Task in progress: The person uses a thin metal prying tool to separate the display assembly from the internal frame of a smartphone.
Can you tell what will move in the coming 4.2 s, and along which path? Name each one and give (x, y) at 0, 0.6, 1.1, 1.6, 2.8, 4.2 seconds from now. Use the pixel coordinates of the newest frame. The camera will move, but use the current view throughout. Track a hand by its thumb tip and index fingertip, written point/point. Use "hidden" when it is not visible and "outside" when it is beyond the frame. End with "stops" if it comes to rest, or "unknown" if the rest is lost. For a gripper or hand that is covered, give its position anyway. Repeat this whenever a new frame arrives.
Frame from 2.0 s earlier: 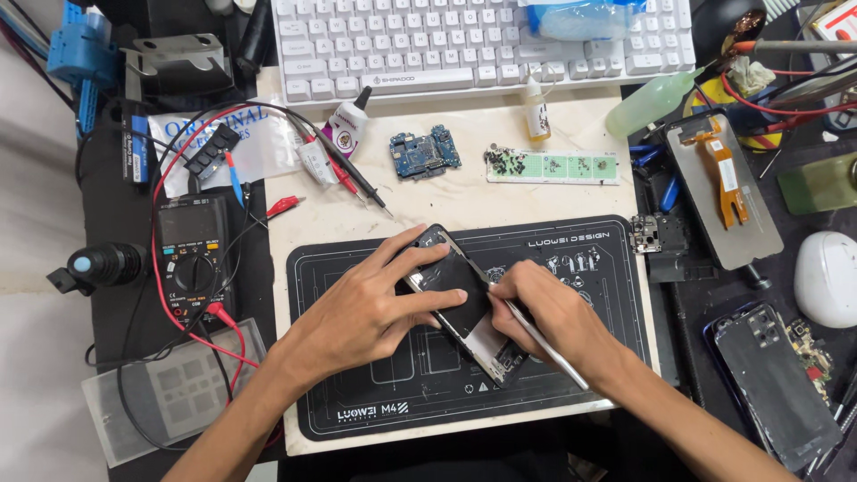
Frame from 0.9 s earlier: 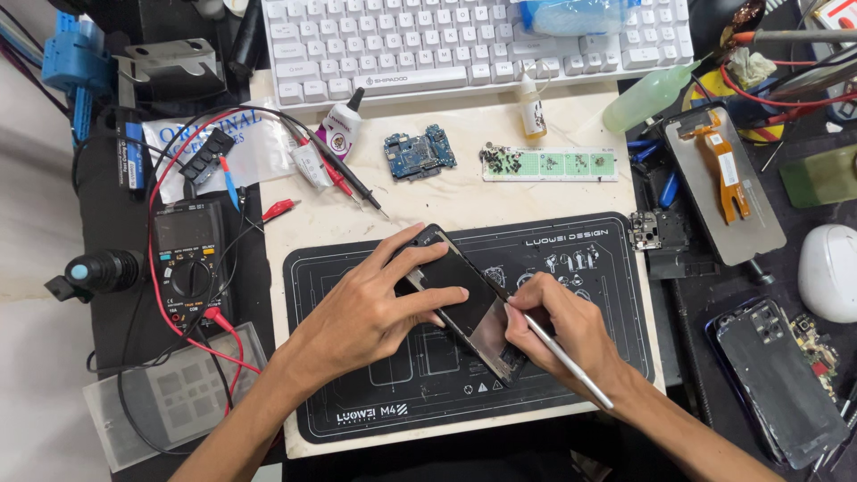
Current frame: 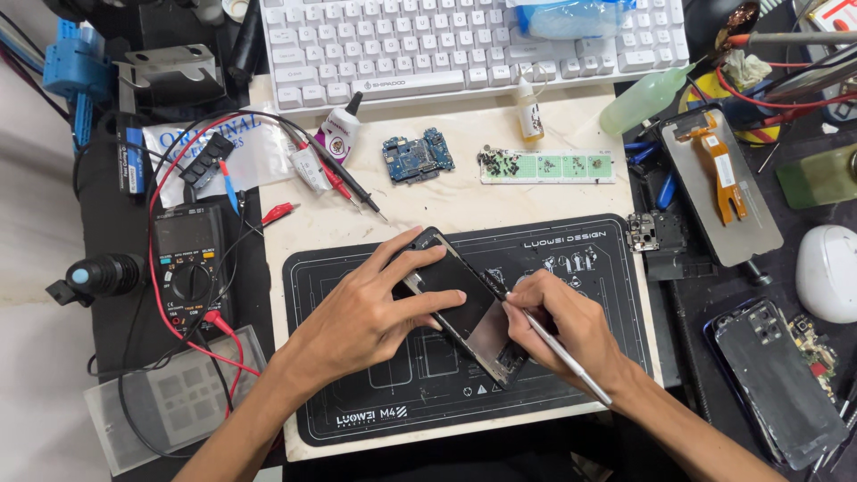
black and silver smartphone frame: (462, 307) (463, 308) (470, 304) (547, 305) (495, 312) (468, 304)
thin silver metal prying tool: (545, 336) (552, 322) (547, 277) (544, 261) stops
blue-handled double-ended brush: hidden hidden hidden outside hidden (527, 265)
left hand: (430, 325)/(461, 299) (424, 324)/(460, 299) (442, 317)/(487, 295) (505, 314)/(564, 306) (470, 325)/(506, 303) (442, 327)/(470, 301)
right hand: (506, 314)/(519, 306) (517, 296)/(527, 279) (562, 290)/(526, 252) (629, 312)/(644, 303) unknown

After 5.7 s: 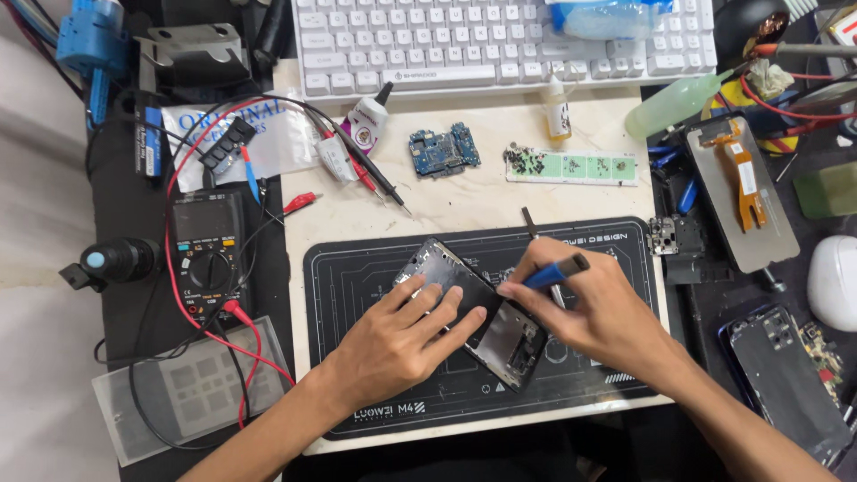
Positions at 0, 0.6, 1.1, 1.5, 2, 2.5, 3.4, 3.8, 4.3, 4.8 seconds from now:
black and silver smartphone frame: (470, 312) (468, 312) (464, 311) (466, 310) (462, 310) (456, 310) (457, 317) stops
blue-handled double-ended brush: (545, 276) (561, 297) (632, 272) (594, 291) (593, 321) (610, 314) (582, 324) (557, 323) (643, 268) (587, 305)
left hand: (444, 338)/(478, 309) (438, 337)/(477, 310) (438, 336)/(476, 309) (438, 336)/(476, 309) (435, 332)/(475, 307) (426, 327)/(475, 308) (450, 346)/(475, 333) (443, 339)/(469, 327) (430, 331)/(463, 327) (440, 338)/(468, 331)
right hand: (505, 298)/(515, 289) (525, 317)/(536, 303) (587, 297)/(591, 286) (543, 309)/(545, 294) (560, 335)/(567, 321) (568, 327)/(574, 310) (550, 345)/(548, 334) (547, 347)/(556, 321) (624, 278)/(627, 287) (549, 329)/(543, 316)

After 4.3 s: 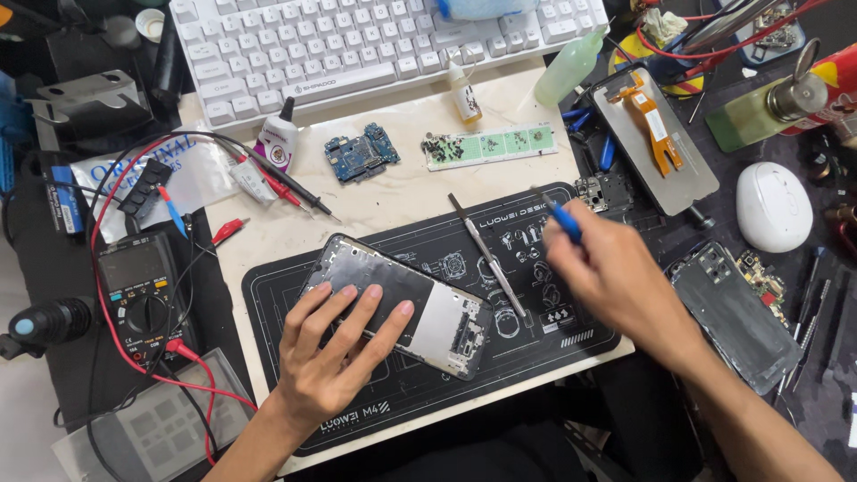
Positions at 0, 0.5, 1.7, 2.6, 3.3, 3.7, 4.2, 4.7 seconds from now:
black and silver smartphone frame: (396, 307) (401, 308) (409, 315) (414, 327) (432, 336) (438, 342) stops
thin silver metal prying tool: (491, 261) (491, 261) (491, 261) (491, 261) (474, 250) (539, 225) (536, 324) (529, 321)
blue-handled double-ended brush: (568, 225) (524, 270) (475, 317) (570, 180) (550, 187) stops
left hand: (380, 325)/(408, 314) (391, 330)/(414, 317) (403, 340)/(419, 319) (405, 341)/(419, 327) (412, 361)/(437, 336) (412, 363)/(439, 332) stops
right hand: (552, 238)/(559, 246) (492, 300)/(487, 289) (483, 339)/(490, 311) (566, 195)/(574, 159) (474, 270)/(469, 227) (526, 250)/(509, 228) (499, 305)/(504, 292) (498, 314)/(504, 299)

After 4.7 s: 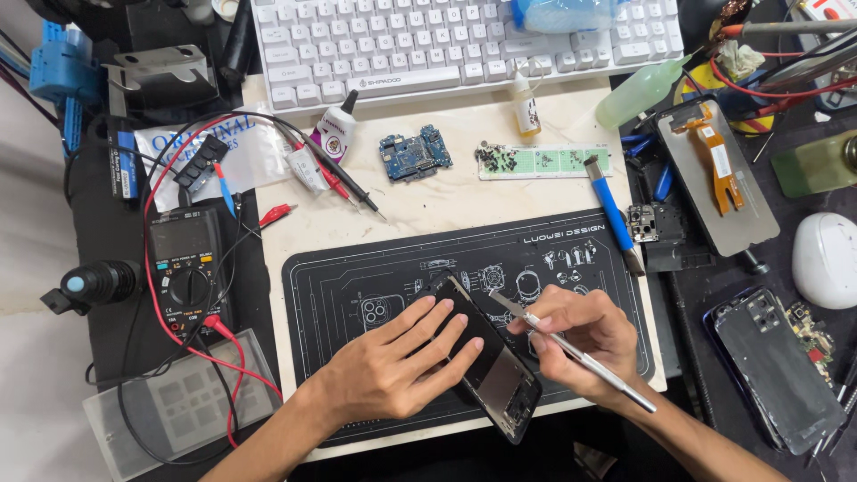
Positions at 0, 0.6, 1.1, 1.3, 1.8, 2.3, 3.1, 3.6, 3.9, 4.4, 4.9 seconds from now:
black and silver smartphone frame: (479, 356) (480, 357) (478, 357) (480, 358) (474, 361) (474, 361) (478, 364) (475, 365) (476, 367) (475, 367) (468, 370)
thin silver metal prying tool: (573, 351) (533, 344) (516, 344) (521, 347) (517, 341) (514, 345) (515, 349) (512, 344) stops
left hand: (445, 369)/(476, 341) (447, 360)/(472, 337) (444, 360)/(463, 335) (442, 361)/(462, 337) (438, 360)/(457, 340) (440, 361)/(458, 343) (441, 363)/(457, 344) (441, 364)/(457, 346) (440, 367)/(456, 346) (441, 366)/(455, 348) (433, 369)/(445, 351)
right hand: (539, 338)/(549, 325) (494, 326)/(505, 316) (484, 327)/(496, 316) (480, 325)/(494, 314) (478, 323)/(486, 306) stops

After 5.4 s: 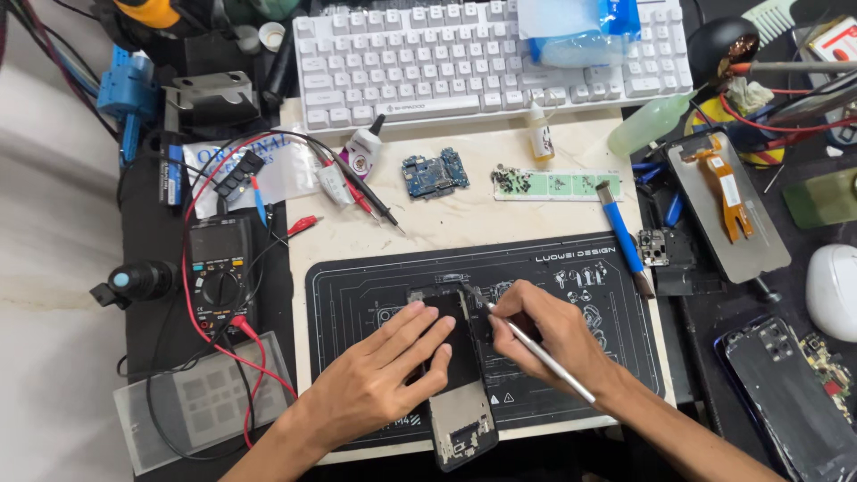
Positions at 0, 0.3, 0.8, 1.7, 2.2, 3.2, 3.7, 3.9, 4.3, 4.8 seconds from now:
black and silver smartphone frame: (451, 375) (450, 370) (469, 370) (419, 357) (456, 368) (456, 369) (428, 353) (440, 362) (456, 367) (442, 361)
thin silver metal prying tool: (533, 347) (522, 352) (513, 353) (536, 335) (540, 351) (541, 350) (535, 338) (543, 351) (544, 353) (540, 346)
left hand: (427, 366)/(437, 352) (426, 368)/(435, 354) (447, 373)/(454, 357) (409, 364)/(430, 343) (445, 377)/(483, 343) (440, 379)/(482, 344) (415, 358)/(464, 337) (427, 370)/(472, 341) (437, 378)/(480, 341) (426, 365)/(476, 338)

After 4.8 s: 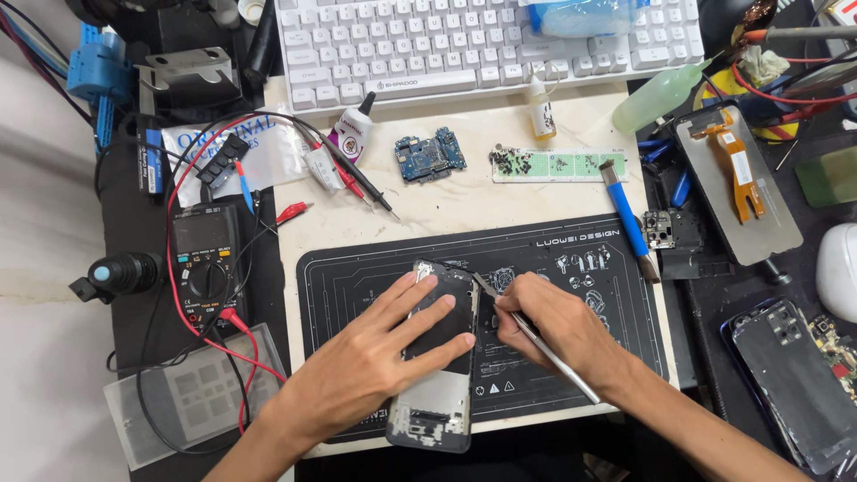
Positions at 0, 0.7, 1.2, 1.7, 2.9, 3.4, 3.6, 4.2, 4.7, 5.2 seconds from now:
black and silver smartphone frame: (435, 357) (413, 342) (405, 344) (405, 343) (408, 342) (406, 343) (410, 343) (432, 356) (491, 368) (502, 368)
thin silver metal prying tool: (537, 339) (537, 323) (531, 322) (536, 322) (535, 316) (523, 309) (549, 305) (574, 343) (553, 353) (543, 350)
left hand: (419, 361)/(471, 333) (396, 338)/(453, 328) (398, 340)/(446, 329) (399, 343)/(444, 331) (398, 338)/(444, 331) (403, 349)/(444, 332) (399, 339)/(446, 331) (406, 357)/(468, 332) (462, 383)/(496, 343) (476, 377)/(500, 346)
right hand: (500, 321)/(509, 305) (501, 313)/(507, 298) (496, 311)/(503, 297) (499, 311)/(503, 295) (492, 310)/(496, 293) (482, 296)/(487, 280) (506, 287)/(513, 274) (541, 331)/(532, 280) (514, 328)/(523, 317) (502, 327)/(512, 314)

